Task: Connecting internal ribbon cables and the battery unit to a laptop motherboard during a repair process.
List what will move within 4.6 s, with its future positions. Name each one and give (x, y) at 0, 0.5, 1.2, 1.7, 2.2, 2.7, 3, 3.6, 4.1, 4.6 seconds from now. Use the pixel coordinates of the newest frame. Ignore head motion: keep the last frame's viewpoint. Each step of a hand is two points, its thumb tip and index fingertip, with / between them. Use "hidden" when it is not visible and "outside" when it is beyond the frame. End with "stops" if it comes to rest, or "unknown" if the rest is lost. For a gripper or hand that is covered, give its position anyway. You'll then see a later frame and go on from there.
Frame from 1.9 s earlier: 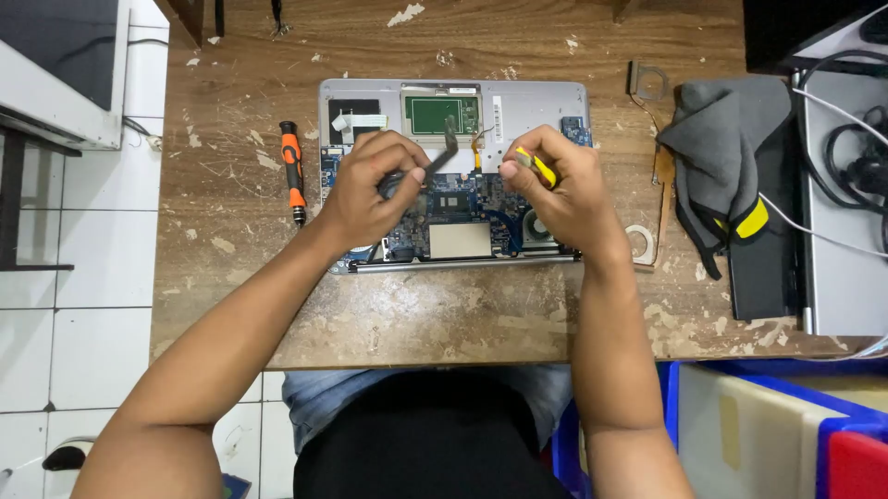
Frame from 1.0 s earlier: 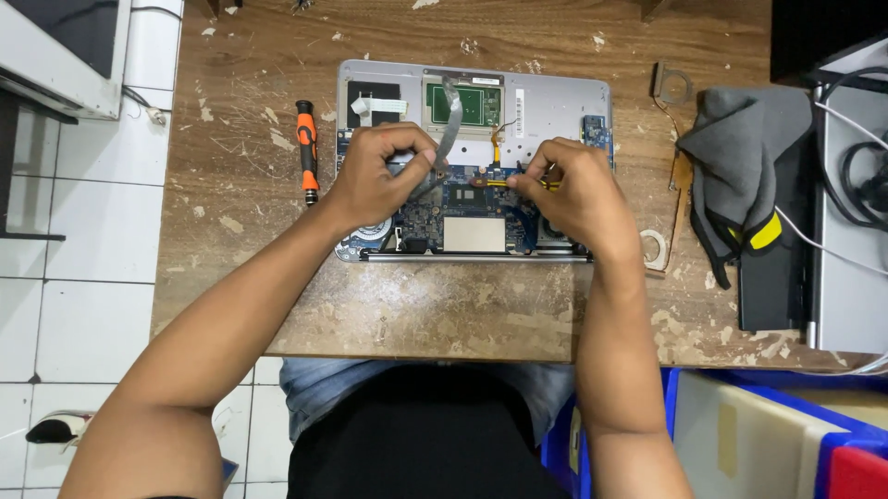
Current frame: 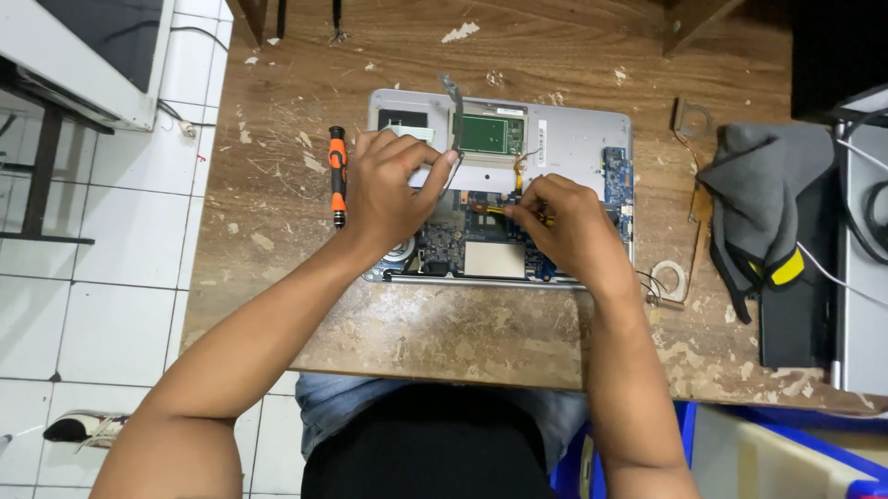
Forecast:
gray curved metal heatsink bracket: (457, 136) (438, 121) (346, 107) (347, 135) (351, 130) (305, 144) (297, 152) (303, 164) stops
small yellow-handled brush: (506, 212) (503, 211) (504, 213) (499, 212) (500, 212) (500, 212) (498, 212) (489, 213) (497, 231) (496, 221)
left hand: (451, 152)/(441, 171) (422, 128)/(422, 133) (349, 146)/(341, 112) (313, 162)/(317, 137) (329, 155)/(321, 187) (284, 175)/(288, 203) (284, 178)/(272, 192) (433, 201)/(429, 188) (457, 231)/(460, 211) (453, 217)/(465, 209)
right hand: (513, 214)/(522, 214) (510, 214)/(514, 212) (507, 215)/(514, 216) (503, 217)/(512, 214) (501, 217)/(508, 212) (503, 216)/(510, 211) (502, 218)/(509, 210) (489, 210)/(505, 217) (504, 231)/(513, 234) (502, 221)/(516, 228)

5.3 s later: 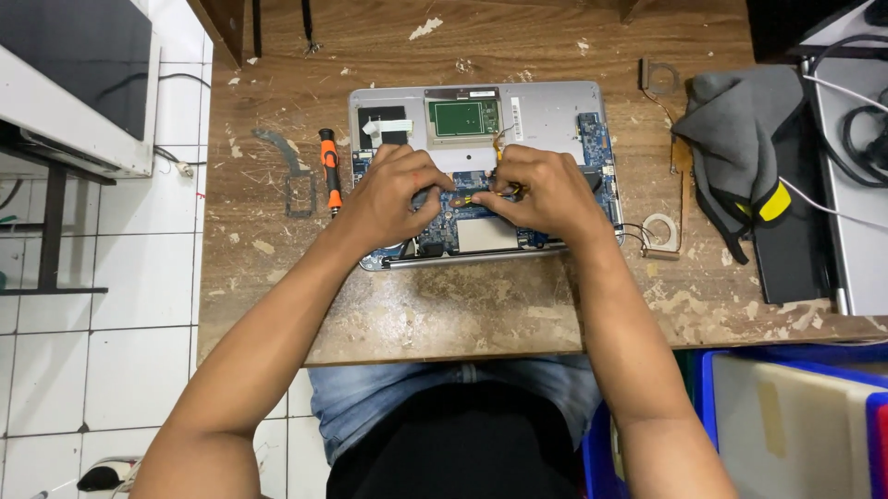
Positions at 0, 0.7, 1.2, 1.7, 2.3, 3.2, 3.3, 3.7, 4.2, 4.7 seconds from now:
small yellow-handled brush: (480, 200) (501, 202) (515, 199) (518, 192) (512, 193) (515, 190) (511, 186) (494, 174) stops
left hand: (437, 192)/(446, 192) (442, 199)/(446, 194) (444, 202)/(447, 195) (449, 200)/(450, 193) (447, 198)/(451, 191) (450, 196)/(449, 191) (452, 194)/(451, 189) (452, 184)/(456, 177) (450, 182)/(455, 175) (450, 188)/(445, 187)
right hand: (480, 198)/(501, 197) (498, 201)/(521, 203) (513, 202)/(536, 189) (511, 196)/(525, 182) (506, 198)/(519, 182) (521, 200)/(519, 187) (520, 196)/(520, 182) (502, 176)/(505, 176) (501, 172)/(509, 176) (496, 172)/(502, 176)

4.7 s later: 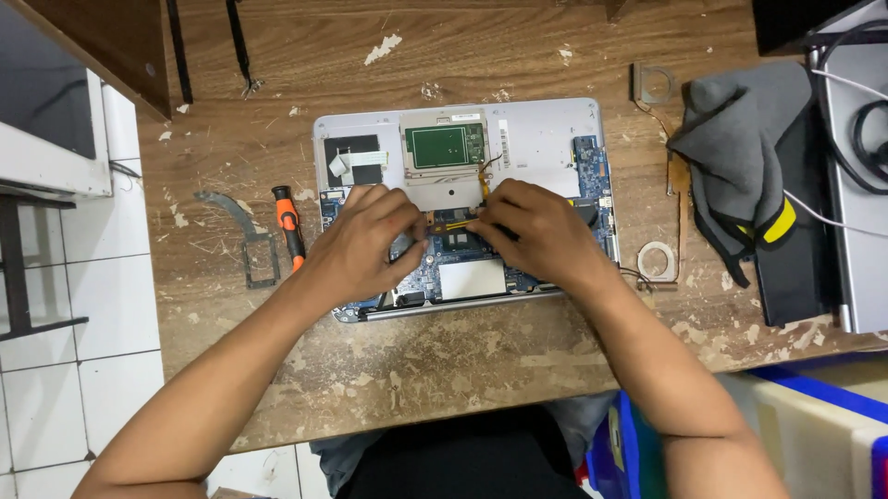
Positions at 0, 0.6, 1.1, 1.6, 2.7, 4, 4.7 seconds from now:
small yellow-handled brush: (469, 223) (465, 226) (473, 252) (510, 246) (494, 244) (478, 227) (480, 231)
left hand: (424, 245)/(418, 242) (420, 245)/(413, 242) (415, 243)/(414, 240) (413, 244)/(415, 240) (426, 242)/(425, 238) (426, 243)/(431, 225) (433, 245)/(434, 234)
right hand: (474, 221)/(481, 225) (471, 224)/(481, 227) (484, 253)/(487, 259) (522, 250)/(532, 247) (496, 251)/(507, 250) (498, 233)/(488, 226) (488, 233)/(484, 227)

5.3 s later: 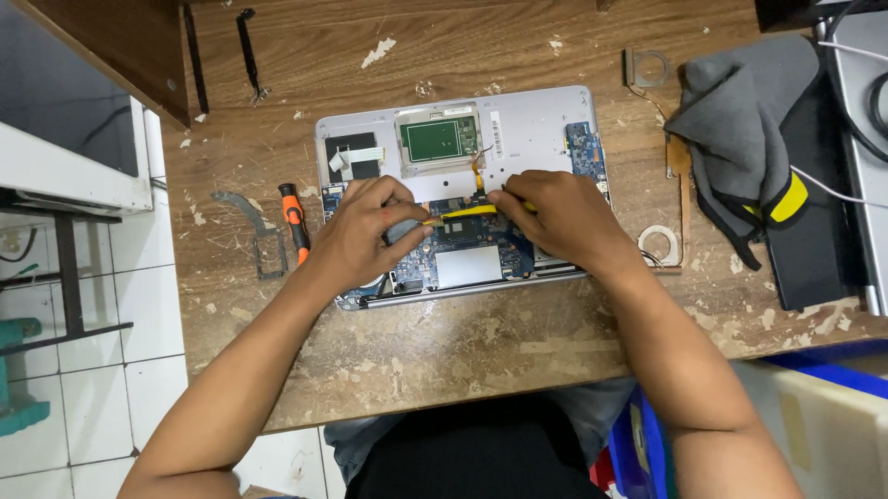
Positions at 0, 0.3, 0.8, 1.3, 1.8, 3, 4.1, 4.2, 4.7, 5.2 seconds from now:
small yellow-handled brush: (475, 211) (484, 216) (481, 211) (480, 211) (500, 209) (505, 218) (492, 225) (492, 224) (488, 226) (482, 223)
left hand: (423, 232)/(426, 225) (423, 232)/(426, 223) (424, 231)/(424, 222) (424, 232)/(423, 222) (425, 230)/(423, 220) (407, 217)/(420, 214) (398, 216)/(418, 212) (398, 216)/(418, 212) (404, 217)/(417, 212) (425, 238)/(428, 225)
right hand: (495, 194)/(503, 205) (499, 205)/(515, 205) (498, 207)/(521, 206) (497, 211)/(522, 212) (516, 209)/(542, 204) (520, 219)/(536, 207) (511, 226)/(521, 228) (510, 225)/(519, 226) (504, 236)/(512, 222) (495, 231)/(486, 220)

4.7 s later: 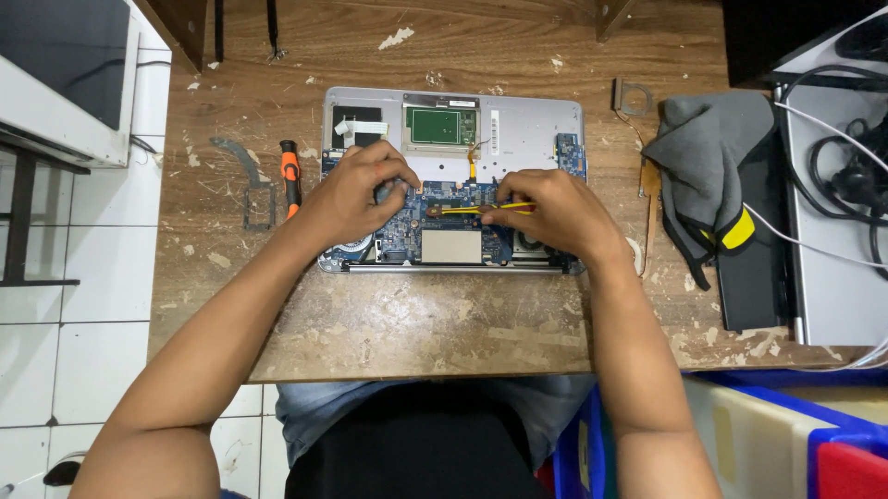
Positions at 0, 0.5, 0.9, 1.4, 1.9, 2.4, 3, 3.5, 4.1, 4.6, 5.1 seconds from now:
small yellow-handled brush: (477, 209) (472, 205) (456, 205) (456, 221) (450, 215) (450, 216) (478, 216) (464, 216) (458, 210) (456, 204) (480, 202)
left hand: (400, 188)/(413, 186) (417, 210)/(421, 199) (419, 209)/(421, 200) (410, 209)/(418, 196) (402, 208)/(416, 195) (402, 209)/(414, 196) (404, 206)/(414, 194) (411, 203)/(415, 192) (417, 202)/(421, 189) (415, 200)/(419, 186) (413, 196)/(417, 185)
right hand: (491, 221)/(499, 209) (483, 214)/(476, 202) (463, 203)/(459, 199) (463, 220)/(460, 221) (457, 218)/(455, 219) (461, 220)/(457, 221) (487, 219)/(485, 218) (472, 218)/(474, 218) (464, 213)/(466, 214) (462, 203)/(465, 206) (489, 209)/(488, 211)

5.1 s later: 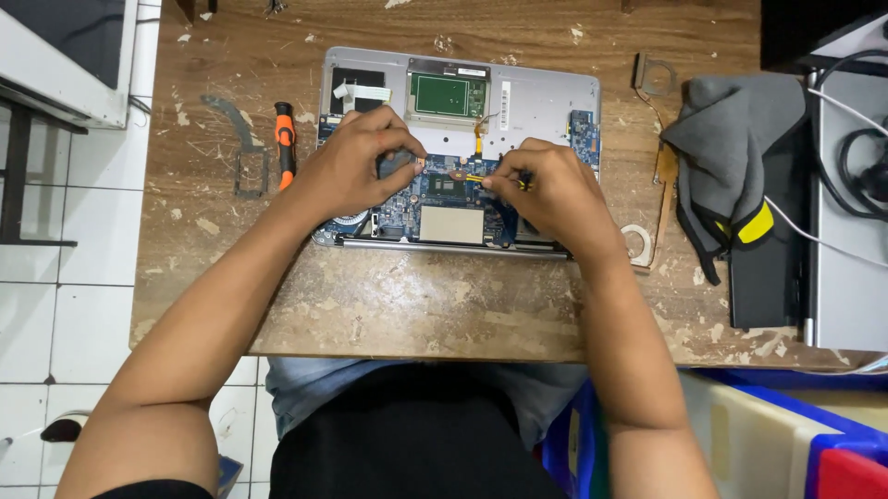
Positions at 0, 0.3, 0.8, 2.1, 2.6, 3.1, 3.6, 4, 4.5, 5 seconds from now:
small yellow-handled brush: (486, 179) (497, 191) (490, 192) (471, 185) (476, 184) (479, 175) (473, 177) (472, 184) (469, 189) (467, 191)
left hand: (414, 169)/(419, 156) (413, 171)/(416, 158) (412, 172)/(416, 159) (413, 176)/(414, 165) (410, 171)/(411, 161) (414, 179)/(414, 172) (405, 175)/(420, 178) (410, 170)/(427, 181) (414, 180)/(426, 182) (436, 202)/(433, 185)
right hand: (495, 186)/(493, 188) (507, 195)/(508, 199) (501, 193)/(499, 194) (479, 187)/(480, 188) (484, 189)/(483, 188) (482, 180)/(491, 177) (476, 181)/(484, 176) (476, 189)/(482, 184) stops

